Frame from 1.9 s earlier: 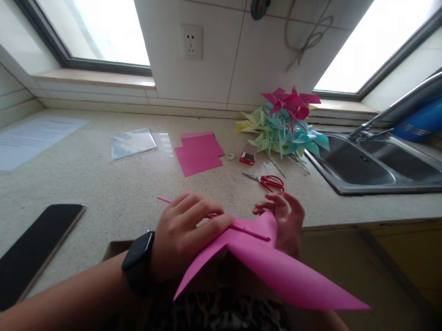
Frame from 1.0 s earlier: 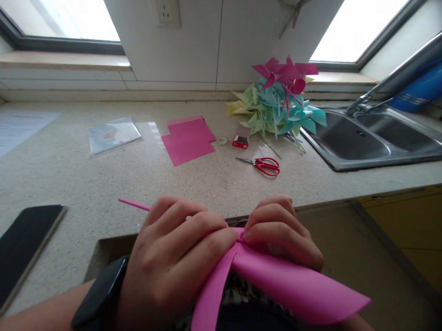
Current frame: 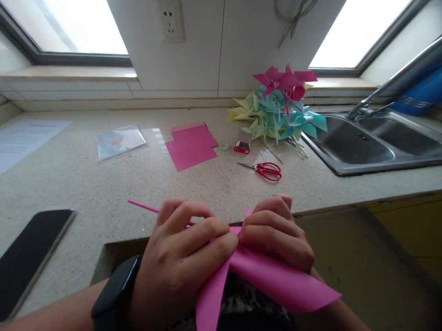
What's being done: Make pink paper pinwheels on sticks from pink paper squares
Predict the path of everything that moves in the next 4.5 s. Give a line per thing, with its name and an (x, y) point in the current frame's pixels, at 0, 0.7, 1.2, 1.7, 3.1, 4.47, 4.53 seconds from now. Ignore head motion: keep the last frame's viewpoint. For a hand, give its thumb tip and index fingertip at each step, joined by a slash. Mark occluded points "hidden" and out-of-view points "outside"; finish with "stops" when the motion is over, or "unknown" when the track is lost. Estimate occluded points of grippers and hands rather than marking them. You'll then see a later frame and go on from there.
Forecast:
pink paper pinwheel on a stick: (244, 254) (247, 248) (271, 215) (253, 182) (226, 152) (204, 142) (203, 141)
left hand: (234, 248)/(241, 242) (239, 246)/(241, 233) (206, 202)/(213, 197) (210, 200)/(215, 198) (217, 200)/(217, 198) (213, 196)/(212, 190) (213, 198)/(213, 191)
right hand: (247, 232)/(237, 240) (247, 225)/(244, 233) (267, 211)/(272, 207) (280, 189)/(294, 167) (243, 180)/(242, 184) (214, 206)/(212, 208) (215, 205)/(213, 207)

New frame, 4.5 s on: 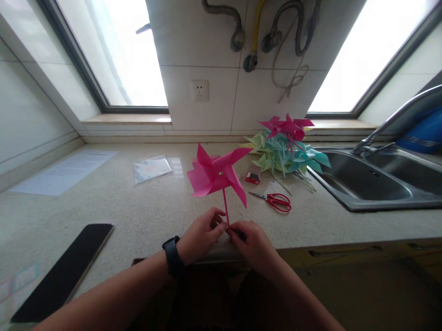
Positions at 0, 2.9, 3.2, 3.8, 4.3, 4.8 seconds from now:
pink paper pinwheel on a stick: (221, 175) hidden (285, 132) stops
pink paper square: (201, 184) (201, 184) (201, 184) (210, 181) (216, 199) (224, 213)
left hand: (228, 225)/(227, 219) (225, 233)/(228, 235) (226, 232)/(229, 234) (211, 211)/(214, 199) (223, 231)/(225, 218) (217, 256)/(222, 227)

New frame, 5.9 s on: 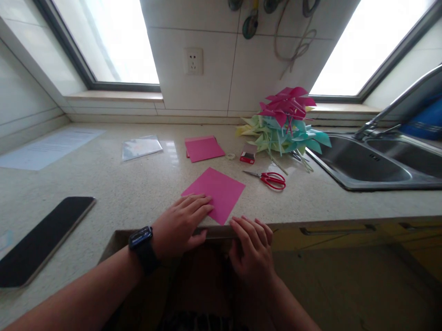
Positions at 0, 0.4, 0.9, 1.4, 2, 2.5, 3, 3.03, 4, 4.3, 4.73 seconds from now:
right hand: (236, 238)/(230, 222) (236, 234)/(232, 223) (242, 233)/(240, 223) (234, 247)/(224, 229) (229, 245)/(222, 225) (227, 242)/(222, 221) (228, 244)/(222, 224) (228, 244)/(222, 224) (227, 243)/(221, 222) (227, 242)/(221, 220) (228, 241)/(221, 217)

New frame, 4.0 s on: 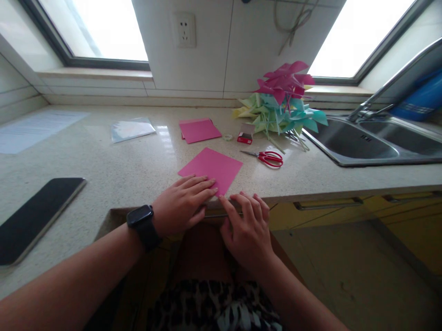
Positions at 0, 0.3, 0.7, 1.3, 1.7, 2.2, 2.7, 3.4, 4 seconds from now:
right hand: (226, 217)/(220, 197) (226, 216)/(220, 196) (228, 215)/(220, 194) (228, 215)/(220, 193) (226, 213)/(219, 191) (226, 210)/(218, 189) (227, 211)/(218, 192) (229, 214)/(221, 198) (228, 213)/(220, 196)

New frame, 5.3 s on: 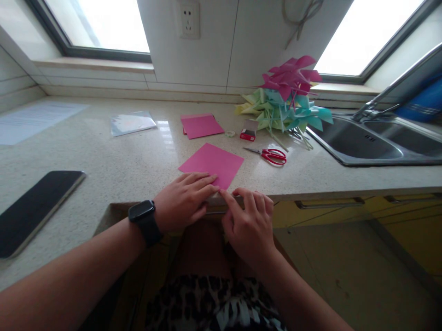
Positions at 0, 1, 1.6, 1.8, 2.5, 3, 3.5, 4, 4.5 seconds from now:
left hand: (205, 204)/(218, 190) (206, 204)/(218, 191) (207, 203)/(219, 180) (207, 203)/(218, 181) (206, 202)/(216, 185) (207, 202)/(219, 189) (206, 202)/(217, 182) (207, 202)/(219, 185) (206, 203)/(219, 188)
right hand: (229, 209)/(221, 190) (228, 208)/(221, 187) (225, 203)/(220, 184) (225, 203)/(220, 182) (231, 209)/(222, 190) (227, 205)/(220, 185) (225, 202)/(219, 180) (221, 203)/(219, 177) (227, 201)/(223, 178)

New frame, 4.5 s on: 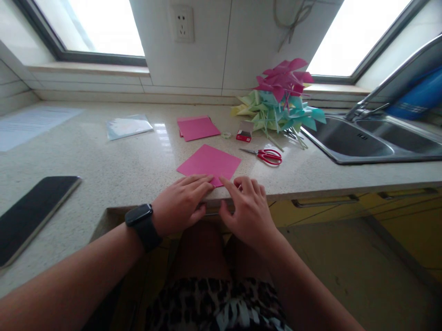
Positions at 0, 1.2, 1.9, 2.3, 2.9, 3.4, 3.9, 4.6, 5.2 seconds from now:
right hand: (224, 202)/(220, 179) (223, 206)/(218, 186) (227, 208)/(219, 194) (226, 208)/(218, 192) (225, 206)/(217, 187) (223, 203)/(216, 182) (221, 204)/(215, 179) (220, 209)/(216, 187) (217, 210)/(213, 182)

